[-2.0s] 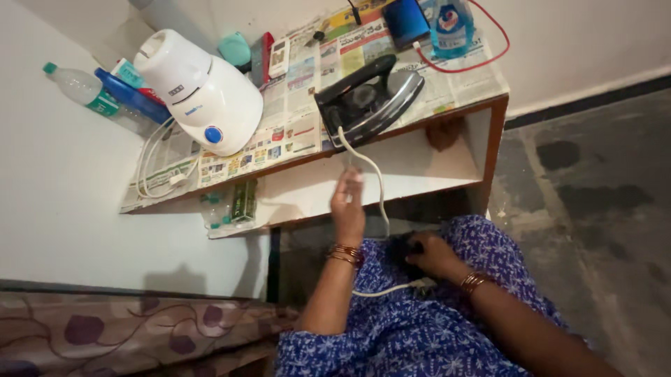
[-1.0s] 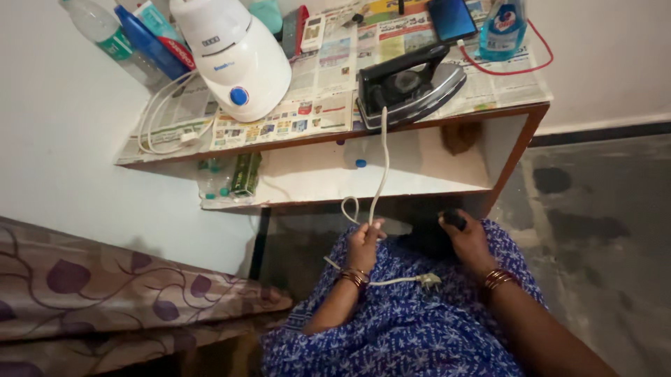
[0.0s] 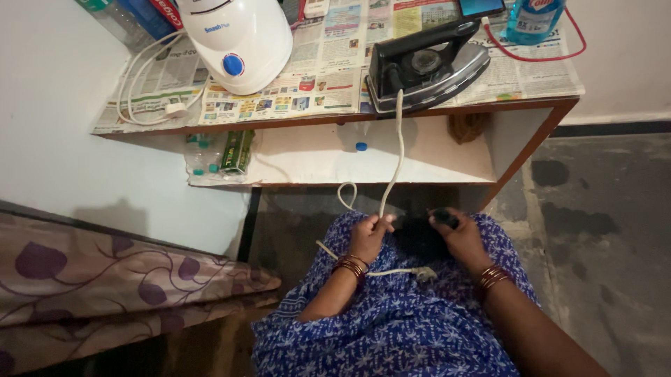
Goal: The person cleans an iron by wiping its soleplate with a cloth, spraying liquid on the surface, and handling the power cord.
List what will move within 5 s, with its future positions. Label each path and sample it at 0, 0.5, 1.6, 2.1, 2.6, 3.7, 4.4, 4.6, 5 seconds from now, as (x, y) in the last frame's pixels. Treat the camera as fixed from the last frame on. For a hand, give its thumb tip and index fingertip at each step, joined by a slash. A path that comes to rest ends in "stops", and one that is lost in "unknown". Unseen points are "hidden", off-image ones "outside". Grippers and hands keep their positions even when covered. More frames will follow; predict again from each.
dark cleaning cloth: (423, 236) (423, 234) (421, 235) (440, 228) (442, 234) (437, 219) (413, 233) (424, 229) (438, 200)
iron's white power cord: (381, 213) (382, 213) (384, 215) (377, 210) (379, 206) (398, 212) (405, 212) (402, 213) (408, 209)
left hand: (389, 218)/(392, 222) (391, 219)/(391, 232) (395, 222)/(394, 222) (419, 265)/(410, 260) (394, 204)/(374, 181) (405, 215)/(400, 219) (400, 225)/(405, 216) (404, 219)/(405, 213) (410, 217)/(414, 218)
right hand: (432, 221)/(430, 214) (432, 223)/(431, 217) (432, 226)/(433, 221) (455, 213)/(456, 211) (458, 237)/(459, 204) (469, 208)/(463, 202) (419, 241)/(422, 215) (434, 233)/(434, 217) (462, 196)/(450, 177)

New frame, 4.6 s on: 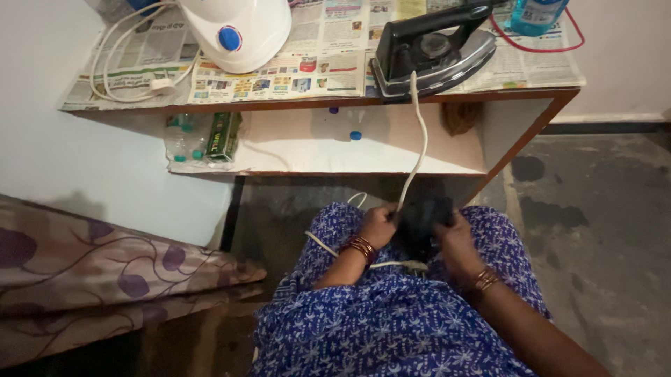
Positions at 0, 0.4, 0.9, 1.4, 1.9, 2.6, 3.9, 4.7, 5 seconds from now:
dark cleaning cloth: (421, 222) (442, 193) (417, 126) (411, 117) (401, 120) (404, 141) (423, 118) (432, 234) (434, 235)
iron's white power cord: (399, 206) (407, 202) (412, 197) (418, 197) (383, 190) (392, 183) (399, 180) (415, 204) (434, 196)
left hand: (402, 212)/(402, 206) (410, 210)/(413, 211) (415, 212)/(422, 219) (429, 220)/(427, 222) (364, 104)/(355, 92) (445, 17)/(414, 28) (446, 18)/(416, 26) (449, 23)/(419, 23) (398, 134)/(368, 114)
right hand: (432, 227)/(432, 210) (466, 189)/(454, 170) (422, 104)/(422, 98) (394, 98)/(399, 98) (399, 94)/(400, 99) (402, 117)/(395, 119) (407, 114)/(411, 102) (417, 234)/(416, 240) (430, 218)/(427, 228)

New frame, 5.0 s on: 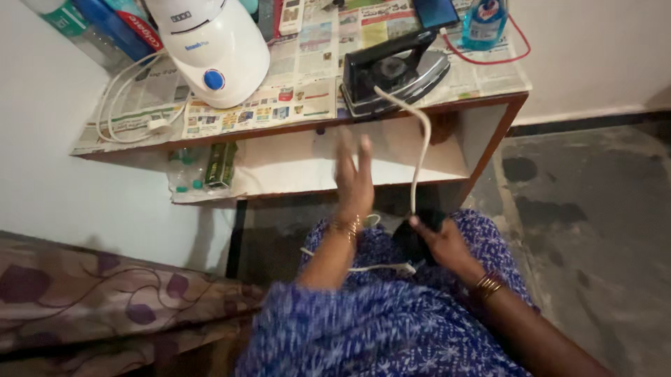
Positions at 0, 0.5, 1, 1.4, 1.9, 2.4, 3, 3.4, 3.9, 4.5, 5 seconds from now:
dark cleaning cloth: (417, 237) (397, 248) (427, 219) (416, 218) (398, 266) (416, 245) (391, 238) (412, 296) (454, 271) (447, 305) (442, 304)
iron's white power cord: (413, 201) (380, 211) (326, 179) (381, 173) (311, 195) (312, 215) (290, 179) (239, 200) (373, 164) (365, 190) (341, 189)
left hand: (366, 147)/(342, 133) (373, 180)/(387, 181) (285, 116)/(312, 97) (370, 188)/(397, 181) (295, 200)/(315, 214) (254, 189)/(271, 193) (264, 177)/(298, 184) (91, 179)/(134, 186) (274, 187)/(293, 178) (358, 195)/(372, 186) (348, 206)/(348, 200)
right hand: (411, 222)/(411, 231) (386, 238)/(385, 233) (422, 214)/(423, 218) (399, 212)/(403, 207) (379, 274)/(378, 261) (440, 222)/(425, 218) (372, 255)/(366, 242) (394, 294)/(388, 292) (435, 276)/(436, 273) (438, 319)/(444, 318) (433, 316)/(436, 319)

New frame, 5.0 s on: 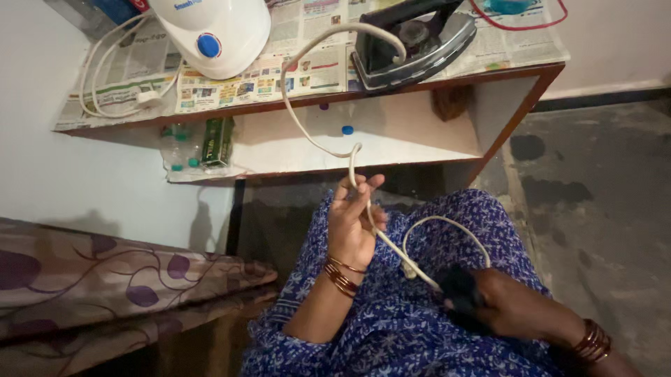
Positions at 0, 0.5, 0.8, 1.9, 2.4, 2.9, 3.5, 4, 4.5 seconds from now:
dark cleaning cloth: (460, 295) (450, 292) (451, 294) (503, 273) (521, 275) (508, 296) (437, 267) (409, 261) (412, 276)
iron's white power cord: (353, 168) (347, 179) (346, 185) (442, 167) (468, 155) (459, 176) (390, 189) (325, 174) (259, 110)
left hand: (362, 187)/(362, 180) (350, 199)/(351, 192) (348, 203)/(350, 197) (429, 282)/(421, 289) (421, 283)/(409, 291) (442, 256)/(442, 256) (397, 221)/(413, 220) (332, 205)/(352, 202) (235, 232)/(245, 220)
right hand: (451, 308)/(453, 310) (450, 305)/(449, 296) (449, 309)/(447, 299) (486, 247)/(485, 244) (510, 255)/(502, 253) (480, 277)/(472, 268) (413, 268)/(413, 257) (395, 272)/(380, 243) (395, 280)/(388, 266)

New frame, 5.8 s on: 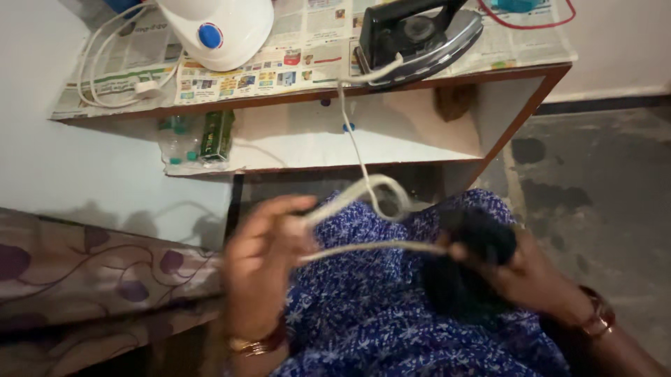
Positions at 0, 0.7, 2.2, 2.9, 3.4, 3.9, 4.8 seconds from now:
dark cleaning cloth: (469, 262) (488, 223) (561, 221) (521, 205) (525, 207) (533, 176) (470, 254)
iron's white power cord: (351, 194) (398, 227) (285, 153) (301, 161) (305, 162) (344, 172) (381, 197)
left hand: (294, 226)/(303, 208) (413, 261)/(409, 222) (275, 180)/(285, 174) (266, 199)/(290, 199) (265, 209)/(287, 207) (331, 198)/(349, 197) (369, 222)/(382, 218)
right hand: (455, 255)/(447, 247) (508, 195)/(501, 183) (587, 185)/(572, 180) (538, 201)/(545, 172) (541, 203)/(554, 174) (558, 168)/(560, 150) (469, 219)/(467, 214)

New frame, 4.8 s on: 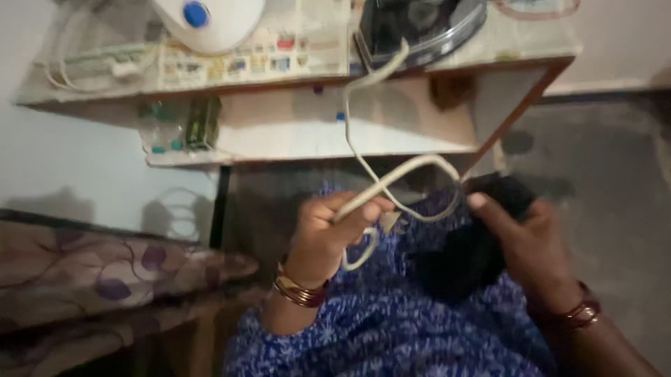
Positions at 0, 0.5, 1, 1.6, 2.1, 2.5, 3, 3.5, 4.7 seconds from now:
dark cleaning cloth: (474, 243) outside outside outside outside outside (476, 1) (449, 10) (453, 14)
iron's white power cord: (383, 183) (358, 187) (372, 180) stops
left hand: (371, 211)/(383, 206) (412, 205)/(411, 213) (416, 200)/(414, 208) (415, 200)/(413, 208) (417, 202)/(416, 211) (415, 204)/(413, 213) (417, 203)/(416, 211) (416, 205)/(412, 214) (416, 205)/(413, 217)
right hand: (475, 206)/(472, 201) outside outside outside outside outside (469, 26)/outside (425, 63)/(419, 46) (447, 62)/(440, 40)

